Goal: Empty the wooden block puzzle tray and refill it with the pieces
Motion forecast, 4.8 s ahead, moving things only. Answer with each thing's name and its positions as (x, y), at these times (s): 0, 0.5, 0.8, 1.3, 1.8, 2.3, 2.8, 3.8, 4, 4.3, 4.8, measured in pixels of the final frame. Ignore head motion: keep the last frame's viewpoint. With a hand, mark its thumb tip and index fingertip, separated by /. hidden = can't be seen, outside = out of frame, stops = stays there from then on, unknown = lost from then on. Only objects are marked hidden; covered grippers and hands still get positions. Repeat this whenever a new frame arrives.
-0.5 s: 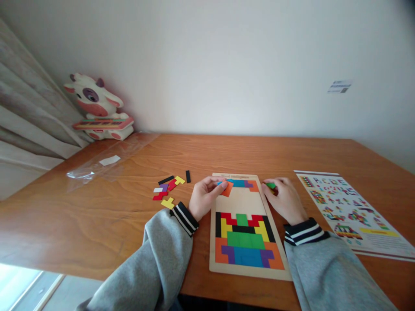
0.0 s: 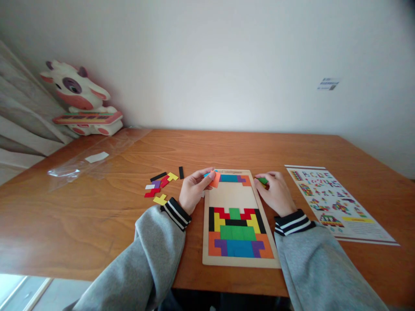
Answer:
orange L-shaped block: (215, 181) (224, 184) (230, 188) (245, 169) (231, 188) (229, 190) (228, 186) (223, 185) stops
blue L-shaped block: (208, 175) (209, 173) (210, 173) (211, 171) (213, 172) (213, 173) (214, 173) (218, 173) (220, 173) (224, 181) (230, 190)
left hand: (216, 174)/(215, 170) (224, 180)/(220, 180) (232, 188)/(228, 186) (215, 173)/(210, 170) (216, 173)/(213, 173) (217, 172)/(213, 173) (217, 174)/(213, 173) (218, 174)/(216, 169) (219, 175)/(216, 175) (224, 184)/(223, 181) (230, 192)/(229, 189)
right hand: (256, 179)/(256, 178) (238, 187)/(237, 188) (232, 194)/(234, 198) (249, 176)/(248, 174) (236, 190)/(233, 186) (235, 195)/(231, 194) (234, 190)/(229, 189) (241, 180)/(236, 177) (247, 175)/(243, 174) (254, 172)/(251, 171) (237, 189)/(235, 188)

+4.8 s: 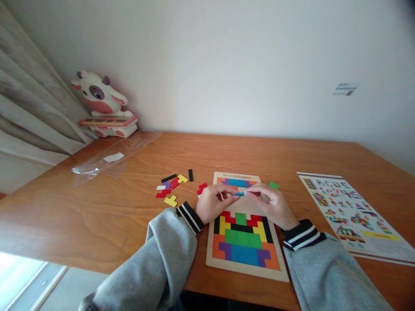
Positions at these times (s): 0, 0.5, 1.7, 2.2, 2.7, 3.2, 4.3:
blue L-shaped block: (239, 194) (253, 181) (252, 181) (251, 182) (250, 183) (250, 183) (190, 226)
red zigzag block: (174, 182) hidden hidden hidden (194, 184) (194, 183) (190, 183)
red zigzag block: (163, 194) (163, 194) hidden hidden (189, 194) hidden hidden
yellow T-shaped block: (182, 179) hidden hidden hidden (197, 177) stops
yellow T-shaped block: (171, 200) hidden hidden (184, 203) (187, 203) stops
purple block: (167, 185) (167, 185) hidden hidden (190, 187) (187, 185) (185, 188)
left hand: (240, 197)/(238, 194) (196, 178)/(201, 173) (189, 176)/(188, 174) (199, 209)/(195, 176) (205, 195)/(195, 169) (194, 187)/(196, 178) (194, 188)/(197, 177)
right hand: (247, 194)/(244, 193) (260, 182)/(258, 182) (259, 182)/(257, 181) (257, 183)/(255, 182) (256, 184)/(254, 183) (256, 184)/(254, 183) (199, 197)/(199, 196)

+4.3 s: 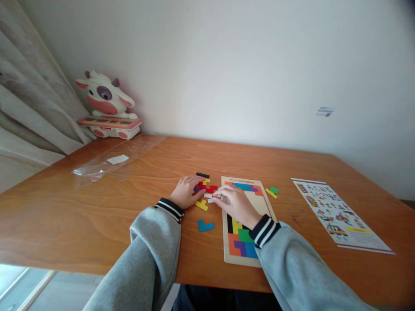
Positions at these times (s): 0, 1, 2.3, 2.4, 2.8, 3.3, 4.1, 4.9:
red zigzag block: (212, 189) (215, 182) (205, 182) (205, 183) (205, 183) (243, 183) (263, 189) (258, 185)
red zigzag block: hidden hidden (194, 199) (194, 200) (193, 197) (193, 208) (188, 207) hidden
left hand: (204, 191)/(206, 180) (206, 192)/(205, 180) (192, 203)/(193, 197) (191, 202)/(193, 197) (192, 199)/(193, 195) (194, 208)/(196, 196) (188, 213)/(189, 200) (244, 184)/(238, 184)
right hand: (213, 199)/(212, 198) (210, 186)/(211, 180) (201, 188)/(204, 183) (201, 188)/(204, 186) (203, 189)/(205, 183) (238, 186)/(238, 184) (259, 189)/(258, 189) (254, 187)/(252, 184)

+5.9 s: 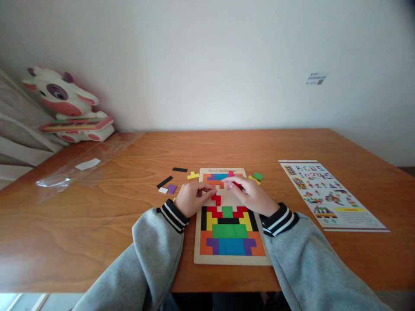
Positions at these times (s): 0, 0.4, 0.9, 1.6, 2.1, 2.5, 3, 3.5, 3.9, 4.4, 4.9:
red zigzag block: (234, 181) (237, 177) (236, 181) (234, 179) (234, 179) (243, 182) (234, 198) (236, 208) stops
red zigzag block: (216, 200) (216, 204) (217, 209) stops
red zigzag block: hidden hidden hidden (219, 185) hidden hidden hidden hidden (227, 205) (202, 175) (190, 174)
left hand: (214, 191)/(214, 192) (215, 194)/(214, 195) (219, 202)/(224, 198) (218, 188)/(217, 185) (226, 208)/(229, 208) (226, 210)/(229, 210) (227, 211)/(229, 209) (227, 211)/(228, 209) (225, 203)/(226, 203) (203, 170)/(201, 169) (190, 173)/(189, 165)
right hand: (227, 184)/(221, 185) (232, 180)/(230, 169) (231, 181)/(231, 177) (230, 182)/(232, 182) (233, 181)/(237, 184) (237, 182)/(243, 182) (234, 197)/(233, 191) (234, 204)/(234, 198) (234, 198)/(234, 197) (254, 167)/(253, 170) (253, 177)/(257, 175)

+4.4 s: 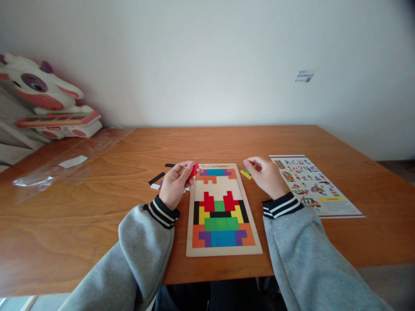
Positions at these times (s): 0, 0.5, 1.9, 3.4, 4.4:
red zigzag block: (194, 170) (182, 170) (194, 172) (190, 171) (203, 187)
green square block: (248, 171) (249, 169) (223, 178) (217, 193) (218, 197)
left hand: (194, 164)/(193, 164) (182, 168)/(181, 160) (199, 173)/(201, 171) (194, 168)/(193, 169) (207, 188)/(205, 190)
right hand: (245, 162)/(244, 164) (245, 172)/(248, 170) (224, 177)/(224, 175) (216, 194)/(215, 189) (224, 182)/(229, 192)

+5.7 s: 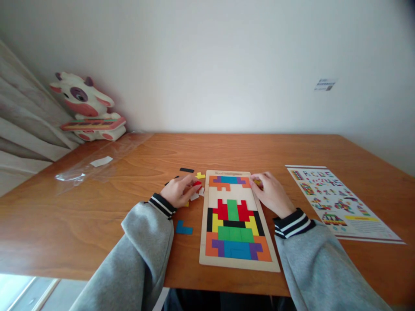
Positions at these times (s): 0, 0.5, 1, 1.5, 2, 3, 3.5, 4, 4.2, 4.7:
red zigzag block: (197, 184) (199, 190) (193, 187) (178, 167) (189, 181) (187, 182) (187, 183) hidden hidden hidden
yellow T-shaped block: (259, 182) (259, 182) (259, 182) (259, 182) (259, 182) (258, 182) (261, 183) (262, 184) (264, 175) (253, 180)
left hand: (199, 187)/(199, 185) (201, 195)/(203, 194) (196, 190)/(197, 190) (181, 165)/(179, 166) (192, 181)/(193, 177) (198, 184)/(203, 179) (199, 183)/(197, 177) (204, 183)/(200, 180) (204, 181)/(202, 179) (211, 185)/(208, 177)
right hand: (251, 180)/(250, 180) (253, 180)/(251, 179) (256, 179)/(254, 178) (250, 182)/(250, 177) (250, 179)/(250, 178) (258, 174)/(256, 173) (261, 185)/(262, 183) (261, 186)/(260, 182) (262, 178)/(263, 178) (257, 181)/(254, 176)

